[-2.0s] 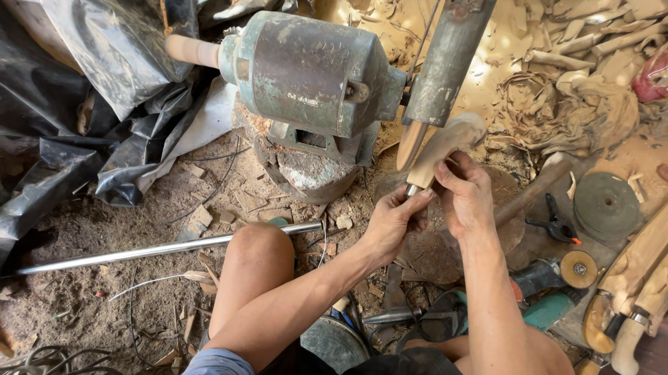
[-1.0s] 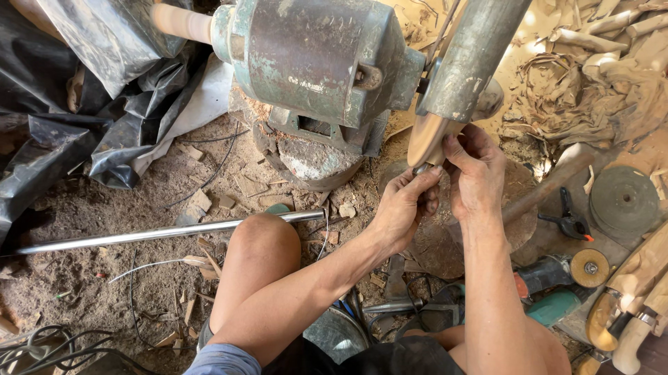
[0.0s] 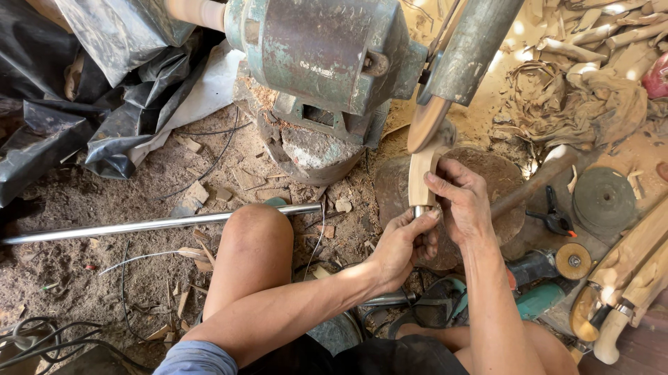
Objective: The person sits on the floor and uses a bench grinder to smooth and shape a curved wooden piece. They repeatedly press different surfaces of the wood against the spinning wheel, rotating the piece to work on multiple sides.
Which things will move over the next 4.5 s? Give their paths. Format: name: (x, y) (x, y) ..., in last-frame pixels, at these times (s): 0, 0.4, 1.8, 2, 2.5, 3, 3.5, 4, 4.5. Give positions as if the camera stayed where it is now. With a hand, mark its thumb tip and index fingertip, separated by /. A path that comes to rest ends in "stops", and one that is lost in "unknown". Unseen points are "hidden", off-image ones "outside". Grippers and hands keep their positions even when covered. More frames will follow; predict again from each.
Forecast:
curved wooden handle with metal ferrule: (426, 164) (442, 186) (434, 148) (436, 146) (440, 146) (424, 161) (458, 198) (460, 188) (447, 143)
left hand: (433, 212)/(434, 223) (447, 247)/(445, 252) (430, 170)/(429, 184) (430, 164)/(428, 181) (433, 162)/(430, 176) (427, 203)/(428, 216) (448, 257)/(438, 249) (450, 247)/(446, 245) (434, 193)/(434, 200)
right hand: (430, 177)/(427, 162) (457, 203)/(439, 187) (445, 135)/(440, 122) (447, 132)/(443, 118) (454, 127)/(448, 116) (434, 164)/(428, 152) (476, 210)/(446, 187) (476, 202)/(455, 181) (456, 163)/(448, 143)

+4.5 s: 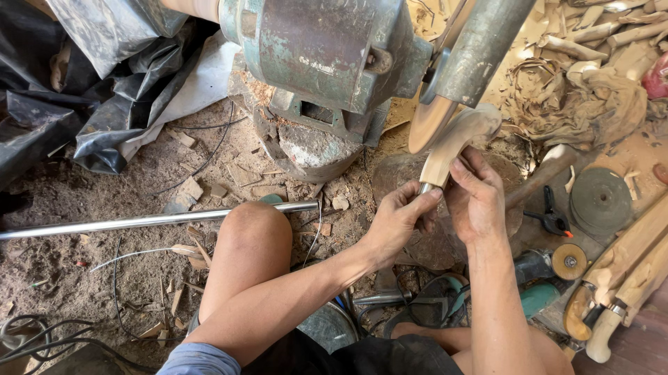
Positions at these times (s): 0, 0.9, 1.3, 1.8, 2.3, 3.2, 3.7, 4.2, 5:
curved wooden handle with metal ferrule: (450, 143) (434, 147) (427, 160) (455, 192) (458, 157) (444, 142) (443, 143) (427, 157) (446, 158)
left hand: (435, 193)/(435, 200) (431, 170)/(434, 180) (426, 204)/(431, 214) (446, 252)/(438, 245) (446, 209)/(443, 217) (442, 165)/(441, 172) (440, 161)/(441, 167) (427, 183)/(430, 193) (435, 214)/(429, 218)
right hand: (459, 163)/(450, 142) (448, 138)/(441, 116) (435, 171)/(428, 151) (464, 217)/(447, 194) (466, 171)/(460, 147) (456, 129)/(452, 108) (453, 127)/(450, 108) (437, 150)/(433, 131) (451, 182)/(449, 154)

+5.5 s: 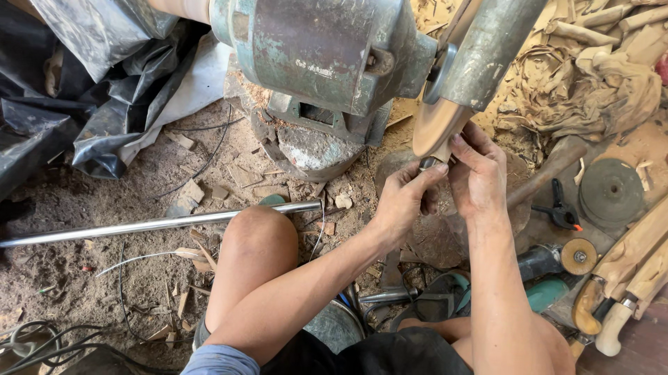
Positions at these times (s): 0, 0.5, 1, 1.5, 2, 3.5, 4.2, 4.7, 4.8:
curved wooden handle with metal ferrule: (449, 139) (438, 153) (427, 159) (430, 179) (468, 182) (468, 148) (453, 133) (438, 149) (436, 152)
left hand: (441, 169)/(439, 178) (434, 173)/(433, 184) (423, 194)/(424, 201) (424, 227)/(425, 238) (445, 236)/(448, 241) (444, 193)/(450, 195) (442, 165)/(445, 168) (427, 183)/(434, 187) (425, 188)/(430, 192)
right hand: (458, 138)/(454, 115) (449, 141)/(445, 119) (437, 162)/(433, 143) (436, 195)/(431, 171) (484, 208)/(458, 178) (482, 162)/(479, 135) (468, 132)/(467, 108) (449, 150)/(453, 121) (444, 156)/(450, 126)

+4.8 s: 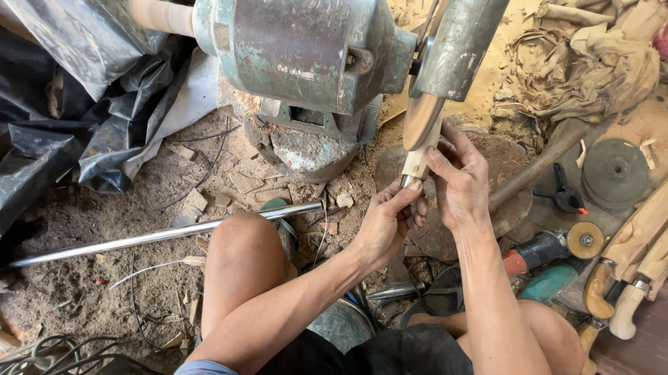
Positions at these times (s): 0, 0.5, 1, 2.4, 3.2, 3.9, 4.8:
curved wooden handle with metal ferrule: (424, 148) (416, 175) (461, 183) (460, 157) (474, 173) (468, 175) (442, 177)
left hand: (415, 185)/(421, 189) (408, 225)/(411, 230) (429, 241)/(421, 218) (419, 200)/(410, 178) (460, 240)/(450, 209) (457, 232)/(454, 219) (440, 227)/(436, 206)
right hand: (430, 152)/(437, 121) (422, 192)/(428, 159) (472, 201)/(465, 169) (473, 175)/(471, 145) (495, 171)/(477, 152) (493, 169)/(465, 156) (463, 174)/(444, 154)

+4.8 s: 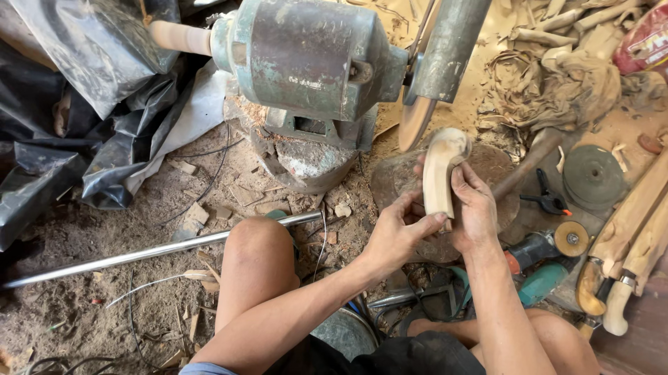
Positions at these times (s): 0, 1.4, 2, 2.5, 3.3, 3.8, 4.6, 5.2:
curved wooden handle with metal ferrule: (439, 172) (425, 141) (428, 132) (429, 131) (418, 158) (416, 165) (421, 143) (430, 133)
left hand: (442, 217)/(437, 200) (428, 176)/(434, 168) (417, 174)/(430, 153) (417, 172)/(429, 151) (412, 190)/(421, 195) (414, 205)/(423, 209) (422, 171)/(426, 168) (427, 163)/(430, 156)
right hand: (459, 167)/(440, 152) (435, 120)/(429, 102) (436, 107)/(428, 106) (436, 107)/(428, 103) (427, 145)/(427, 125) (425, 156)/(426, 133) (430, 117)/(427, 100) (436, 104)/(428, 104)

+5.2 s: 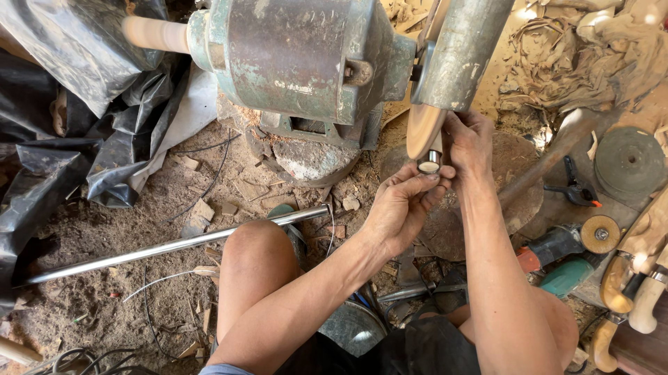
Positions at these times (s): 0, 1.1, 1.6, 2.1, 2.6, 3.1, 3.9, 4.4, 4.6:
curved wooden handle with metal ferrule: (436, 141) (501, 222) (513, 213) (506, 201) (484, 202) (468, 190) (484, 170) (475, 155) (473, 151)
left hand: (432, 176)/(436, 168) (462, 272)/(455, 246) (476, 276)/(474, 242) (466, 259)/(471, 224) (426, 222)/(430, 205) (404, 203)/(418, 205) (432, 218)/(436, 200) (415, 184)/(421, 186) (412, 179)/(420, 181)
right hand: (445, 107)/(435, 106) (522, 225)/(527, 188) (529, 231)/(536, 184) (512, 215)/(516, 185) (501, 202)/(506, 175) (486, 207)/(492, 164) (475, 187)/(474, 163) (464, 173)/(469, 159) (460, 167)/(472, 146)

